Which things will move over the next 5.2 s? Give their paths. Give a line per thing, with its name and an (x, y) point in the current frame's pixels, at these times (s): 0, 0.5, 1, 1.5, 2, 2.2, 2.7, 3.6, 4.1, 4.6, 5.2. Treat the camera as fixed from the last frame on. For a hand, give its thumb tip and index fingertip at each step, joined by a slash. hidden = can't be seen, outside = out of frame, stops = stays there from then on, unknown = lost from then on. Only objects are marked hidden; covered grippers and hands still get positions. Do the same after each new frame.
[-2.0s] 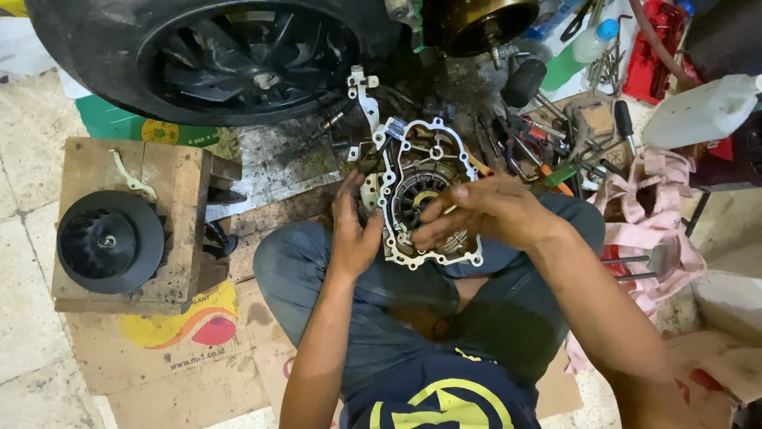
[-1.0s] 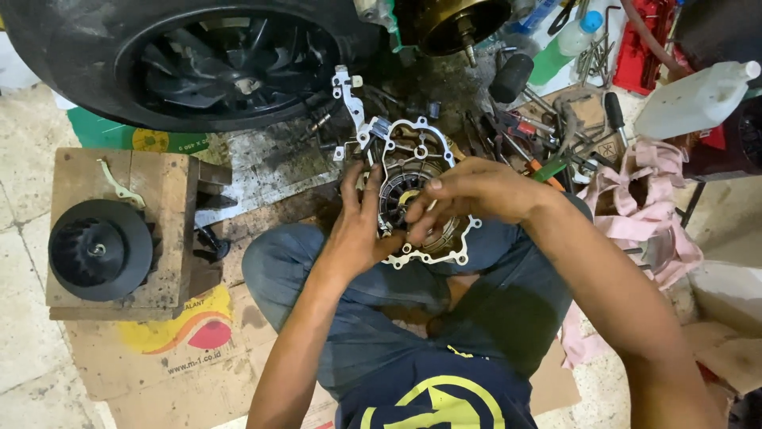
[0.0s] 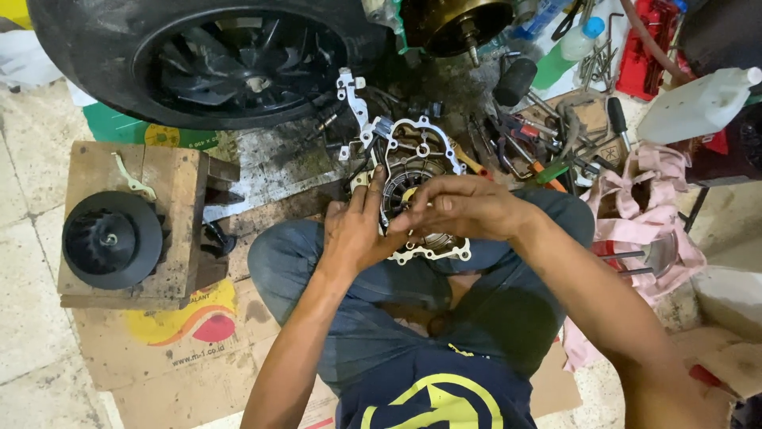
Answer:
silver hex key: (413, 207) (423, 197) (419, 197) (423, 203) (427, 210) (415, 197) (421, 205) (425, 204) (427, 203) (430, 206) (422, 205)
right hand: (440, 205)/(414, 210) (412, 222)/(425, 212) (425, 182)/(405, 206) (405, 191)/(429, 216) (426, 203)/(405, 213) (408, 217)/(425, 223) (427, 206)/(402, 210) (403, 202)/(421, 217) (419, 223)/(420, 213) (430, 225)/(414, 214) (434, 213)/(409, 212)

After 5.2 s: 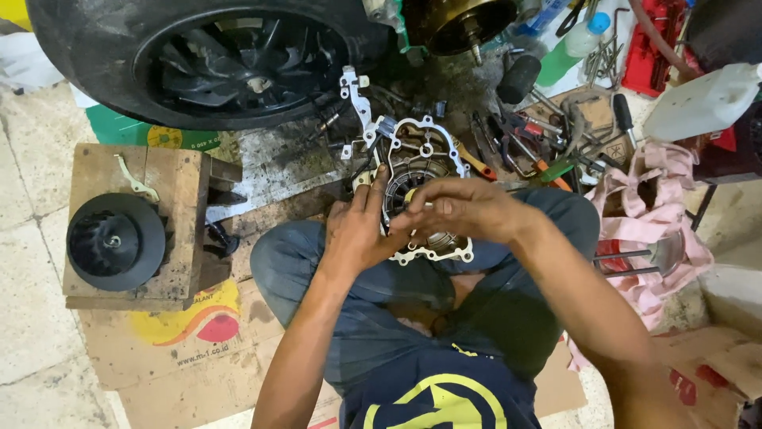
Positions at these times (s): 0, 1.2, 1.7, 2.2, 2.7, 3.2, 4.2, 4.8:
silver hex key: (424, 205) (417, 195) (424, 182) (430, 193) (484, 185) (469, 194) stops
left hand: (402, 230)/(382, 167) (403, 231)/(375, 169) (413, 222)/(370, 177) (420, 227)/(374, 180) (407, 230)/(367, 182) (406, 229)/(366, 181) stops
right hand: (436, 213)/(411, 211) (406, 199)/(410, 195) (419, 179)/(417, 182) (430, 188)/(421, 205) (479, 207)/(481, 197) (463, 214)/(463, 210) (440, 194)/(452, 204) (451, 197)/(454, 201)

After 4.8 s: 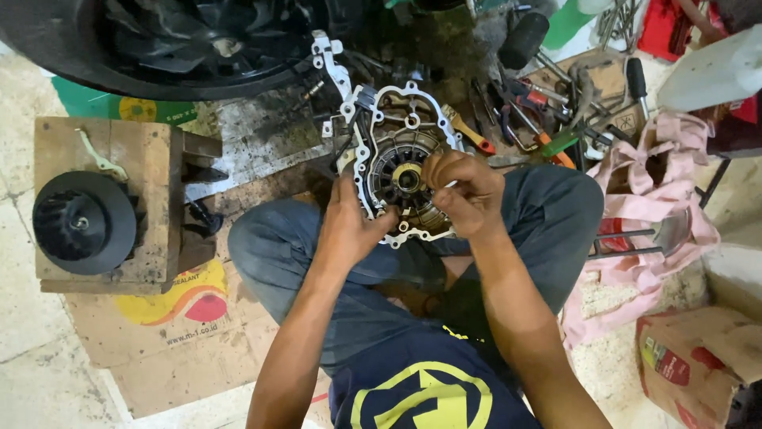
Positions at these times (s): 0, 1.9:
metal engine cover with stator: (408, 167) (350, 225)
left hand: (389, 213)/(349, 173) (286, 242)/(263, 237)
right hand: (433, 191)/(437, 194) (540, 113)/(546, 95)

